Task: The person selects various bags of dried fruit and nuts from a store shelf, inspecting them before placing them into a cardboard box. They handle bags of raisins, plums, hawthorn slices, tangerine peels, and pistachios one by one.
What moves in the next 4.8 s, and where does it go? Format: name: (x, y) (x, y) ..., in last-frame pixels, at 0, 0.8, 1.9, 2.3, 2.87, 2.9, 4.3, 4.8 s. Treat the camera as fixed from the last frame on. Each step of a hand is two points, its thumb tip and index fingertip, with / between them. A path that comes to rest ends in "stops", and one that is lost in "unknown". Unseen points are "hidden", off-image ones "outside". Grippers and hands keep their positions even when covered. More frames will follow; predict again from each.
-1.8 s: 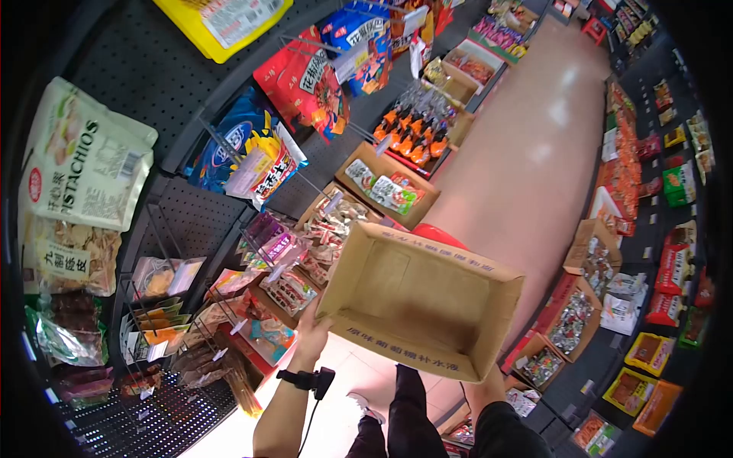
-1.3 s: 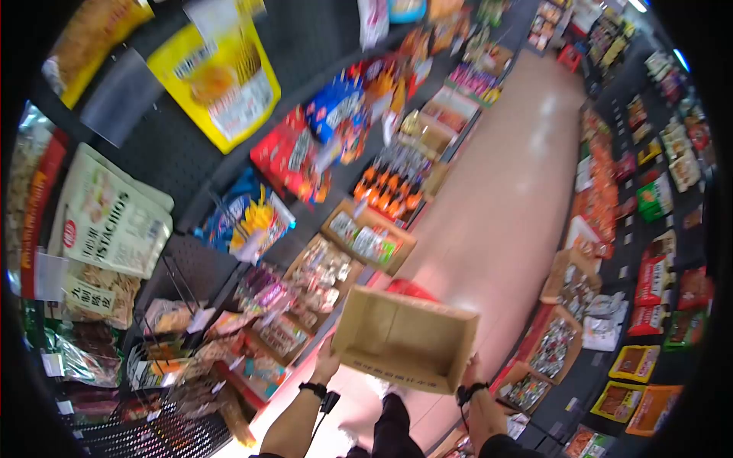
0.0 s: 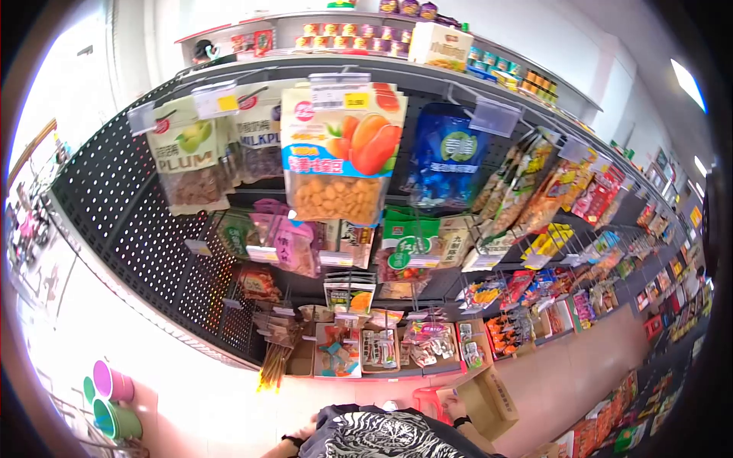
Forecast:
left hand: (334, 423)/(338, 420) (329, 413)/(323, 411) (311, 417)/(311, 412) (320, 421)/(325, 417) (336, 442)/(344, 434) (339, 443)/(347, 434) (370, 438)/(365, 434) (378, 430)/(371, 420)
right hand: (446, 400)/(444, 398) (430, 413)/(426, 416) (431, 434)/(430, 434) (430, 435)/(430, 432) (450, 410)/(448, 408) (452, 409)/(450, 407) (451, 396)/(449, 396) (463, 409)/(462, 410)

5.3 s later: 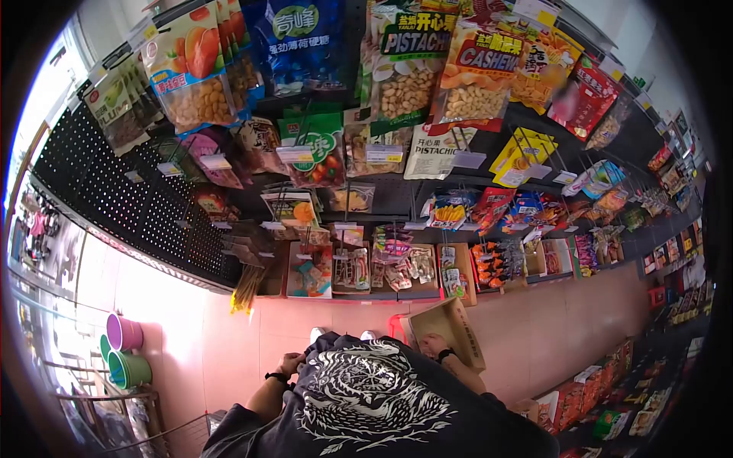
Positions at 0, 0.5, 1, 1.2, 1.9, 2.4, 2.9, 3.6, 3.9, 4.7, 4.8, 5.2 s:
green raisin bag: (178, 157) (178, 157) (178, 157) (178, 157) (174, 165) (153, 187) (144, 207) (192, 267) (260, 306) (461, 369) (456, 369) (454, 374)
left hand: (305, 354)/(306, 357) (306, 355)/(306, 355) (284, 359)/(288, 355) (251, 315)/(252, 310) (171, 173)/(167, 161) (150, 183)/(153, 179) (140, 205)/(144, 201) (196, 254)/(199, 253) (255, 282)/(261, 278) (298, 319)/(300, 320) (300, 322)/(302, 323) (293, 320)/(295, 321)
right hand: (422, 337)/(420, 341) (415, 324)/(412, 324) (406, 336)/(405, 339) (393, 321)/(392, 320) (264, 290)/(266, 286) (258, 282)/(261, 277) (225, 278)/(229, 273) (234, 303)/(249, 288) (289, 324)/(291, 314) (459, 377)/(461, 379) (453, 379)/(454, 382) (446, 384)/(446, 386)

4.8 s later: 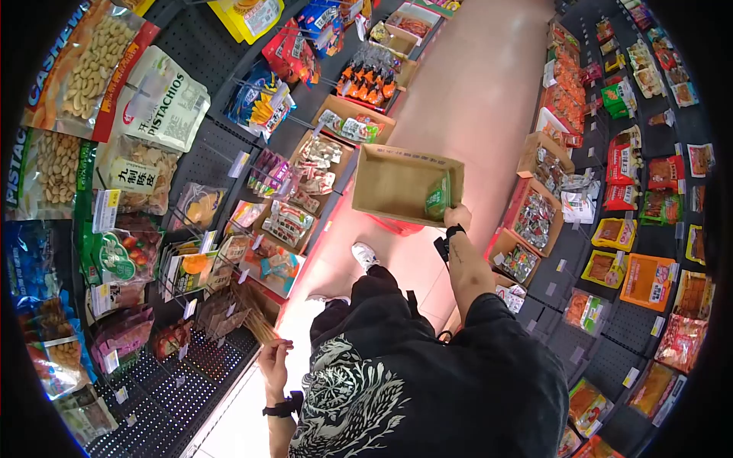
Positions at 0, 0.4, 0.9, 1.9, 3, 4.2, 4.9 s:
green raisin bag: (439, 198) (444, 201) (441, 203) (414, 210) hidden (253, 452) hidden
green raisin bag: hidden hidden hidden hidden (125, 358) (195, 407) (377, 267)
left hand: (281, 345)/(284, 343) (278, 350)/(280, 347) (277, 364)/(279, 360) (270, 366)/(272, 363) (119, 373)/(116, 374) (180, 413)/(181, 411) (241, 361)/(241, 355)
right hand: (449, 207)/(453, 206) (450, 213)/(453, 213) (455, 214)/(466, 211) (423, 202)/(429, 188) (229, 364)/(225, 362) (201, 416)/(184, 403) (400, 280)/(407, 268)

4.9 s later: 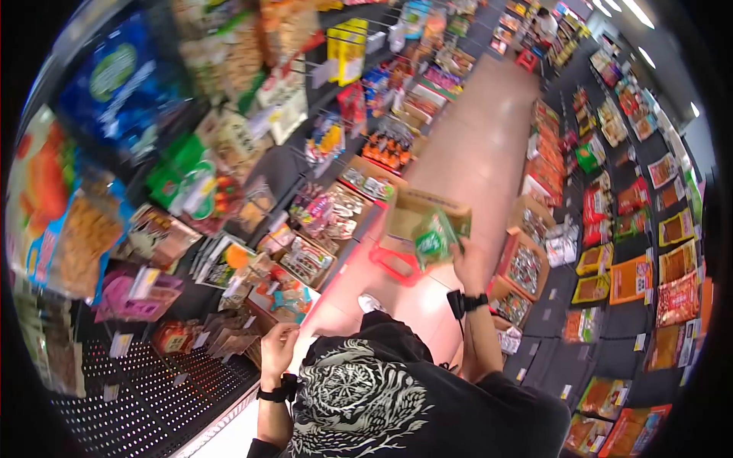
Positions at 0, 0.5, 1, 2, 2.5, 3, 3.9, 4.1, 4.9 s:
green raisin bag: (435, 238) (456, 231) stops
pink dried plum bag: (137, 294) (137, 294) (137, 294) (137, 294) (138, 298) (163, 342) (248, 353) (255, 356) (243, 372)
pink dried plum bag: hidden hidden hidden hidden hidden (107, 305) (121, 302) (114, 312) (149, 374)
left hand: (296, 332)/(295, 327) (336, 314)/(333, 311) (332, 323)/(328, 321) (279, 352)/(275, 349) (116, 320)/(110, 317) (122, 350)/(128, 353) (112, 309)/(109, 308) (109, 322)/(109, 324) (136, 365)/(139, 366)
right hand: (453, 246)/(455, 240) (469, 232)/(471, 231) (459, 251)/(458, 253) (444, 222)/(447, 217) (270, 326)/(266, 321) (251, 346)/(248, 341) (243, 358)/(240, 351) (248, 358)/(244, 351) (238, 373)/(234, 367)

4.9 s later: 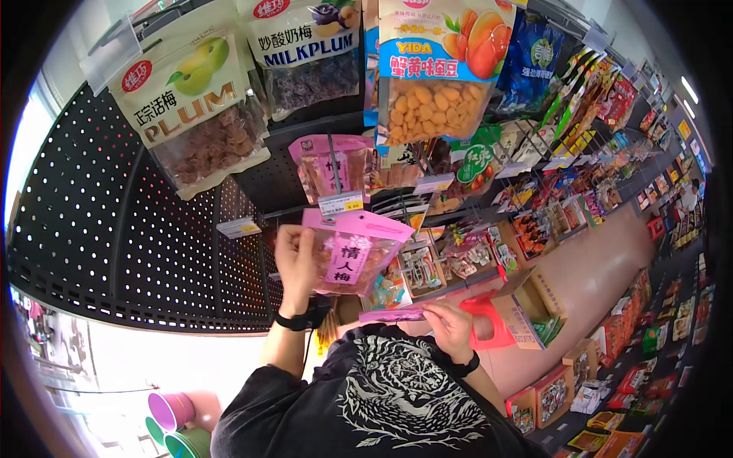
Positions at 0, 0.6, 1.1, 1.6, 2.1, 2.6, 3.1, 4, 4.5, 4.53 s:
pink dried plum bag: (395, 315) (458, 323) (535, 315) (547, 288) (533, 289) stops
pink dried plum bag: (352, 252) (470, 319) (543, 310) (550, 285) (536, 285) (540, 287) (537, 288) (544, 285) stops
left hand: (311, 232)/(311, 235) (438, 330)/(444, 303) (524, 310)/(527, 299) (497, 323)/(492, 314) (474, 341)/(466, 333) (471, 335)/(465, 328) (455, 351)/(448, 345) (371, 251)/(373, 246) (311, 160)/(309, 164) (312, 161)/(311, 164)
right hand: (429, 311)/(429, 304) (492, 318)/(497, 312) (554, 320)/(556, 309) (557, 292)/(555, 292) (547, 288)/(550, 281) (551, 293)/(549, 293) (546, 296)/(545, 296) (510, 302)/(507, 297) (472, 307)/(470, 301) (471, 308)/(469, 303)

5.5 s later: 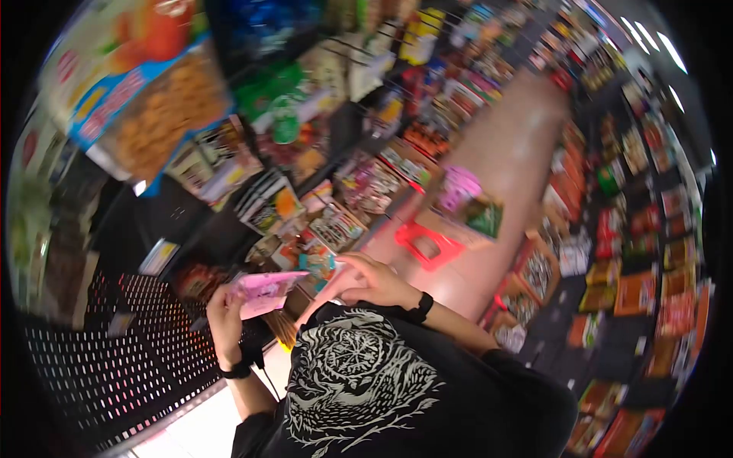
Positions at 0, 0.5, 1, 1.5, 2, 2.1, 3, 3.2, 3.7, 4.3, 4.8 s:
pink dried plum bag: (265, 292) (459, 203) (462, 184) (452, 193) (452, 198) (452, 196) stops
cream hawthorn slice bag: (214, 163) (214, 163) (214, 163) (214, 163) (214, 163) (214, 163) (215, 167) (219, 166) (223, 192) (272, 237) (378, 269)
left hand: (240, 292)/(242, 290) (352, 251)/(351, 242) (377, 229)/(374, 227) (395, 254)/(385, 251) (395, 254)/(388, 255) (388, 261)/(382, 262) (204, 183)/(184, 183) (213, 181)/(197, 174) (219, 195)/(208, 189) (266, 258)/(254, 243) (360, 282)/(360, 260)
right hand: (345, 286)/(340, 262) (488, 200)/(485, 193) (477, 181)/(476, 177) (470, 194)/(479, 186) (463, 194)/(465, 192) (462, 194)/(464, 189) (414, 216)/(412, 212) (392, 245)/(389, 239) (373, 259)/(370, 253) (367, 264)/(364, 255) (404, 268)/(399, 256)

